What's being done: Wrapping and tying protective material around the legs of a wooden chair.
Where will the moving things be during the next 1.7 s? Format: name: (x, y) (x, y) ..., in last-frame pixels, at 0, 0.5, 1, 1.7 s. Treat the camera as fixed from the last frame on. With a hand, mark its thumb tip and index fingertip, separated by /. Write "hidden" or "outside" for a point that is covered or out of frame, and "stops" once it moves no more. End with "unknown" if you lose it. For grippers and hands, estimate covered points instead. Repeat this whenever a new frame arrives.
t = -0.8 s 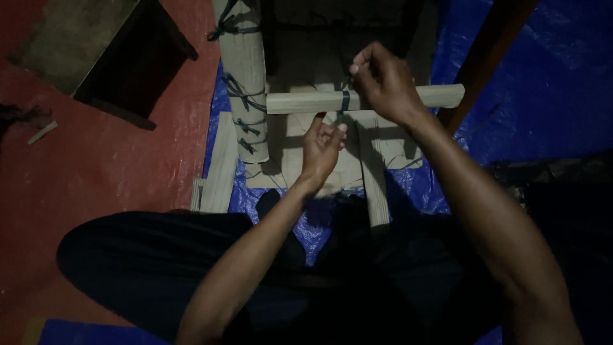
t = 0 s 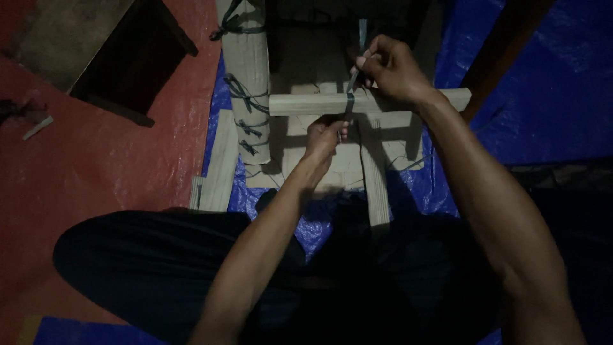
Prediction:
dark tying strip: (351, 96) (351, 95) (339, 95) (338, 92)
left hand: (344, 120)/(348, 123) (340, 116)/(345, 117) (333, 122)/(334, 120) (329, 88)/(327, 81)
right hand: (359, 61)/(363, 60) (356, 66)/(362, 67) (343, 80)/(345, 77) (343, 92)/(343, 91)

